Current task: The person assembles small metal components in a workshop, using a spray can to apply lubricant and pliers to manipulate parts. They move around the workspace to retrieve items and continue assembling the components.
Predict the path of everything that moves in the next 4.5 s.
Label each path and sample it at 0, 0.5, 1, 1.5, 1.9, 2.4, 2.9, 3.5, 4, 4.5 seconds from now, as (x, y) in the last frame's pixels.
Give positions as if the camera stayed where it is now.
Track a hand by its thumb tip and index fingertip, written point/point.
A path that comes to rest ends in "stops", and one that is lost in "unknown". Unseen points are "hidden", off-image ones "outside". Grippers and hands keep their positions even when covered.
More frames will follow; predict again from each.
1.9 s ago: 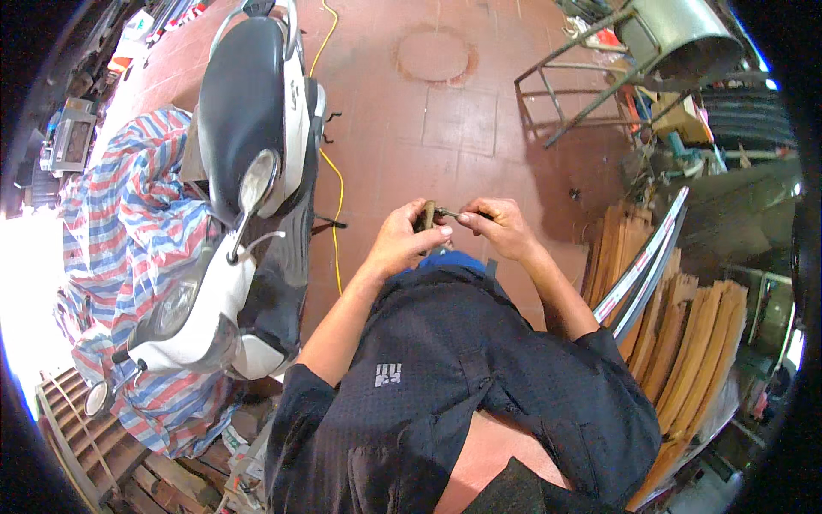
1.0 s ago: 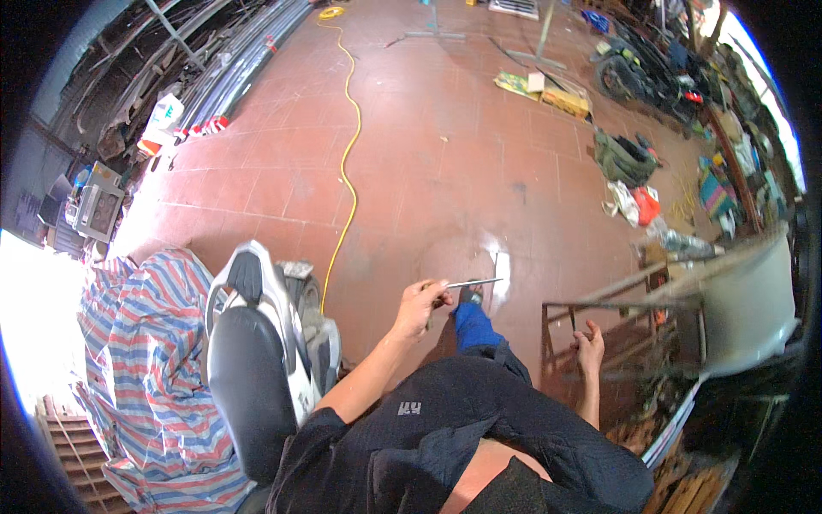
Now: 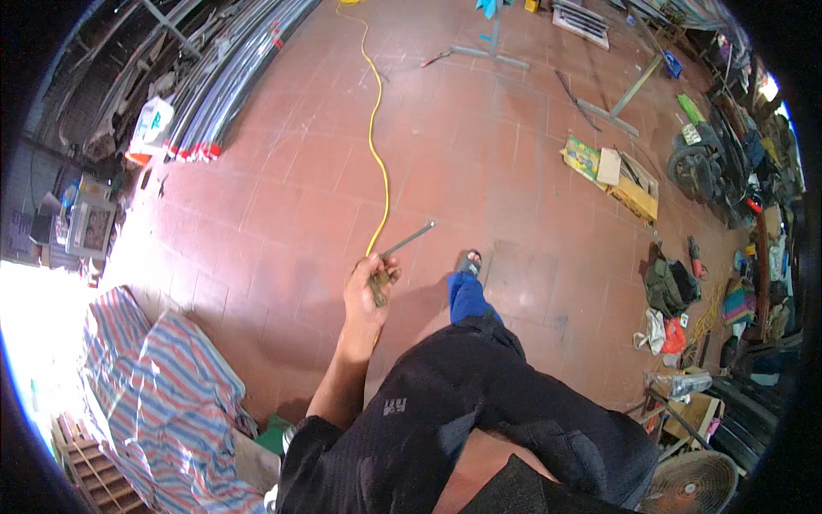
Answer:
brass-colored metal bracket: (378, 287) (368, 112) (346, 34) outside outside hidden hidden outside outside outside
long steel bolt: (407, 240) (382, 84) (358, 19) outside outside outside outside outside outside outside
left hand: (371, 258)/(378, 267) (358, 95)/(368, 97) (343, 24)/(346, 28) outside outside outside outside outside outside outside
right hand: (544, 378)/(539, 384) (507, 87)/(504, 92) (495, 130)/(493, 135) (462, 9)/(459, 13) outside outside outside outside outside outside

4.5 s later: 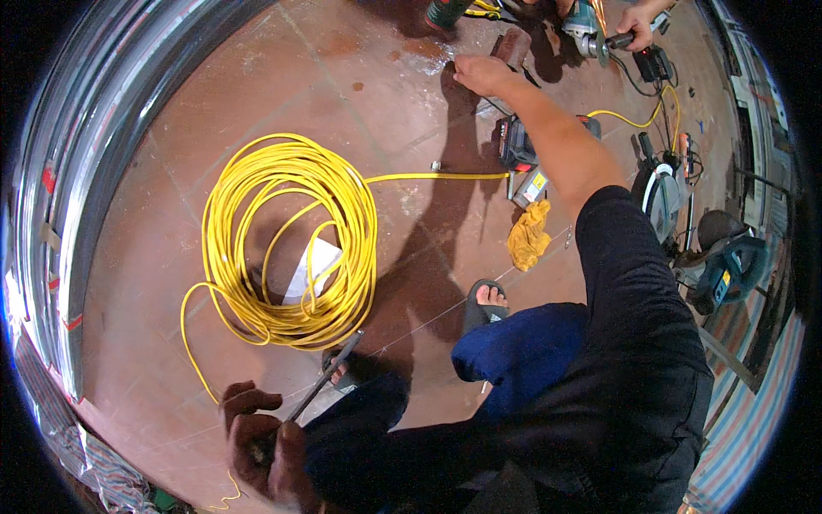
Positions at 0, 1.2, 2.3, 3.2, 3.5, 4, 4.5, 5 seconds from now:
brass-colored metal bracket: (265, 448) hidden (273, 324) (246, 366) (230, 369) (246, 390) (235, 401) (258, 359)
long steel bolt: (326, 375) (319, 430) (267, 257) (231, 314) (225, 331) (237, 356) (230, 359) (223, 310)
yellow-handled pliers: (483, 9) (487, 4) (389, 155) (269, 319) (272, 311) (291, 303) (290, 306) (271, 280)
long steel bolt: (491, 103) (454, 89) stops
left hand: (294, 425)/(283, 421) (286, 470)/(285, 469) (249, 296)/(258, 289) (227, 347)/(228, 335) (232, 353)/(227, 358) (247, 370)/(238, 383) (217, 382)/(228, 383) (211, 340)/(232, 344)
right hand: (455, 75)/(463, 67) (470, 25)/(472, 22) (436, 154)/(445, 154) (350, 345)/(335, 323) (339, 333)/(324, 307) (315, 318)/(322, 300) (313, 321)/(317, 299) (296, 290)/(299, 273)

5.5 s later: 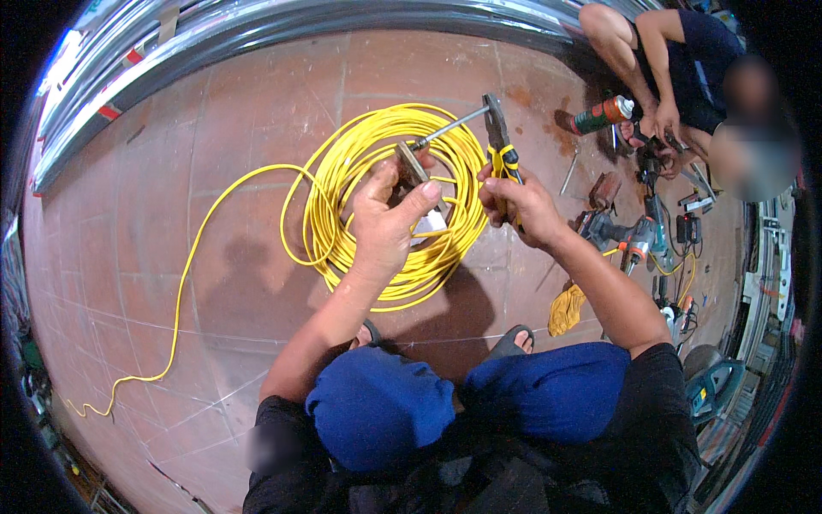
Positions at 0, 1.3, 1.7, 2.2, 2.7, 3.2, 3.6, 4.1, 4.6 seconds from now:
brass-colored metal bracket: (416, 173) (405, 208) (394, 210) (389, 200) (388, 196) (386, 219) (459, 182) (531, 219) (523, 230)
long steel bolt: (453, 126) (457, 173) (454, 161) (450, 167) (448, 161) (432, 162) (504, 182) (550, 230) (542, 238)
yellow-handled pliers: (502, 152) (500, 182) (501, 177) (492, 188) (493, 186) (476, 185) (529, 222) (534, 276) (533, 282)
left hand: (433, 186)/(425, 160) (433, 198)/(423, 194) (415, 187)/(409, 194) (412, 185)/(409, 178) (411, 177)/(405, 175) (393, 173)/(397, 177) (483, 198)/(473, 175) (534, 255)/(536, 202) (524, 255)/(525, 215)
right hand: (489, 183)/(484, 177) (496, 210)/(493, 219) (495, 210)/(499, 213) (486, 224)/(489, 236) (485, 220)/(489, 227) (470, 227)/(477, 232) (518, 247)/(517, 260) (528, 283)/(518, 289) (528, 291)/(517, 296)

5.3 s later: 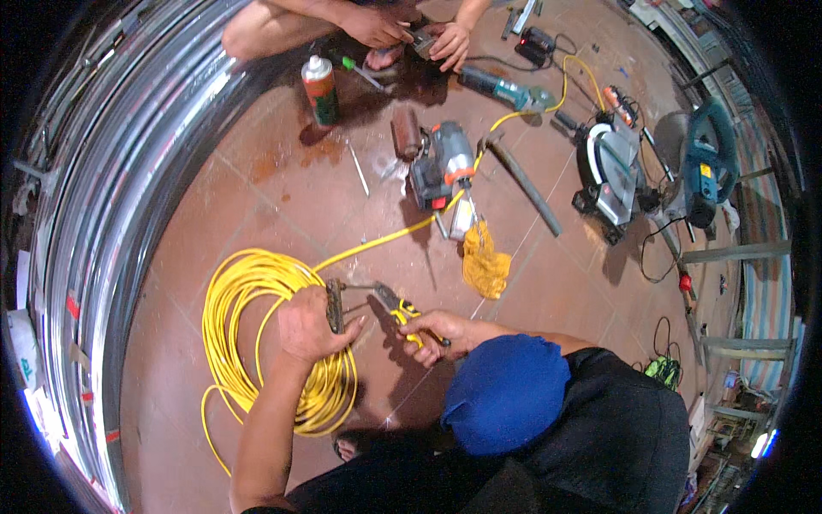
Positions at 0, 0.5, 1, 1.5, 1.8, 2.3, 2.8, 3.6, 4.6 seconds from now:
brass-colored metal bracket: (334, 306) (340, 299) (321, 303) (300, 307) (290, 310) (272, 314) (265, 307) (267, 304) (269, 283)
long steel bolt: (360, 287) (369, 278) (348, 276) (307, 262) (299, 248) (274, 259) (253, 242) (292, 258) (304, 202)
yellow-handled pliers: (402, 314) (408, 300) (402, 296) (386, 266) stops
left hand: (360, 318)/(332, 292) (364, 303)/(341, 299) (329, 286)/(328, 297) (290, 280)/(294, 287) (281, 270)/(293, 281) (255, 279)/(262, 288) (241, 268)/(254, 281) (258, 266)/(271, 283) (244, 255)/(271, 257)
right hand: (401, 330)/(402, 340) (404, 318)/(408, 326) (403, 314)/(401, 318) (335, 39)/outside outside outside (267, 211)/(308, 235) (311, 241)/(343, 270) (341, 178)/(353, 210)

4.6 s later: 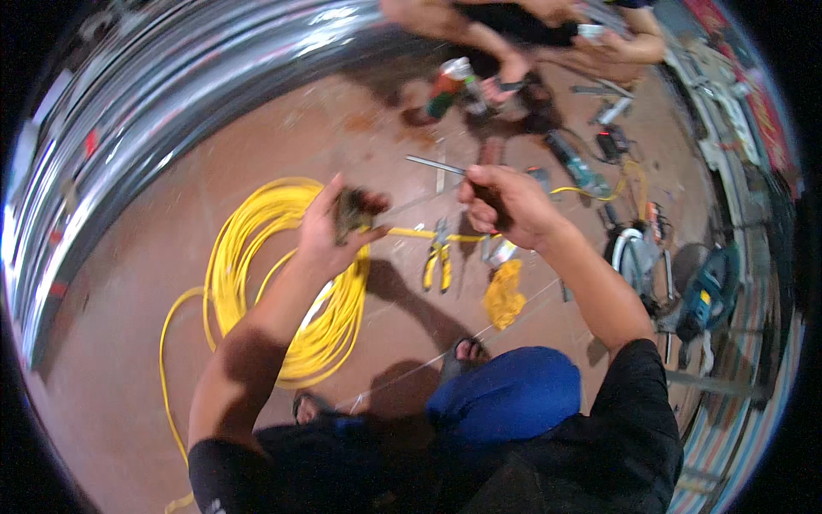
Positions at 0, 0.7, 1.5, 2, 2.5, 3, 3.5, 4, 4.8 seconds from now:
brass-colored metal bracket: (347, 215) (360, 213) (362, 225) (370, 224) (366, 239) (389, 234) (384, 258) (385, 291) (312, 510)
long steel bolt: (437, 164) (411, 201) (399, 213) (408, 228) (412, 212) (435, 264) (444, 269) (466, 290) (445, 171)
left hand: (337, 178)/(364, 194) (346, 175)/(387, 190) (368, 188)/(385, 200) (392, 214)/(390, 219) (376, 204)/(374, 213) (413, 239)/(408, 245) (391, 260)/(385, 270) (385, 307)/(373, 300) (305, 491)/(303, 507)
right hand: (477, 164)/(474, 192) (442, 201)/(445, 229) (434, 221)/(437, 248) (441, 221)/(436, 252) (428, 276)/(448, 271) (437, 239)/(416, 263) (449, 270)/(442, 280) (457, 269)/(459, 277) (591, 427)/(587, 418)

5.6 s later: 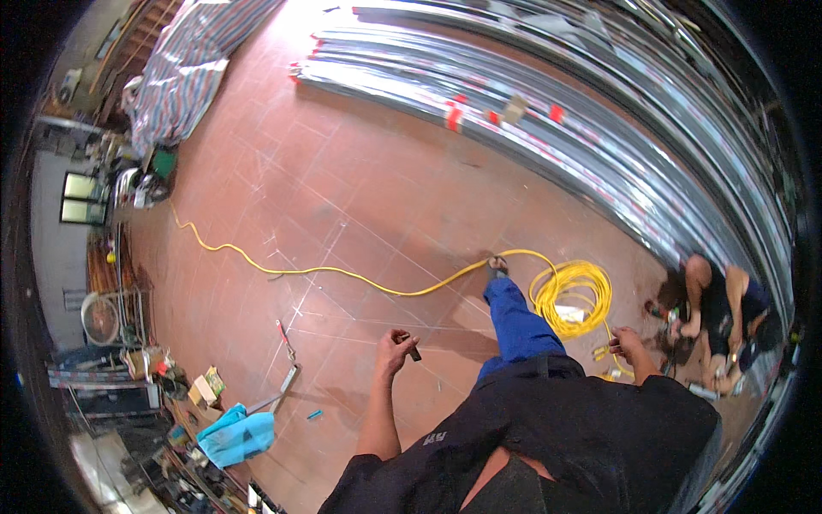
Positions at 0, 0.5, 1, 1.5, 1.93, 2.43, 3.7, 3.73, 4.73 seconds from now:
brass-colored metal bracket: (411, 348) (308, 280) (247, 232) (212, 172) (196, 138) (185, 111) (181, 141) (181, 140) (140, 250)
left hand: (415, 337)/(407, 339) (370, 353)/(376, 362) (243, 220)/(246, 224) (233, 182)/(233, 187) (207, 150)/(208, 151) (185, 108)/(185, 109) (181, 139)/(182, 140) (181, 140)/(182, 140) (139, 247)/(141, 249)
right hand: (614, 330)/(613, 333) (440, 84)/(446, 90) (378, 111)/(386, 116) (285, 54)/(292, 58) (276, 55)/(277, 59) (266, 54)/(266, 56) (171, 114)/(174, 113) (168, 119)/(170, 118) (146, 192)/(146, 190)

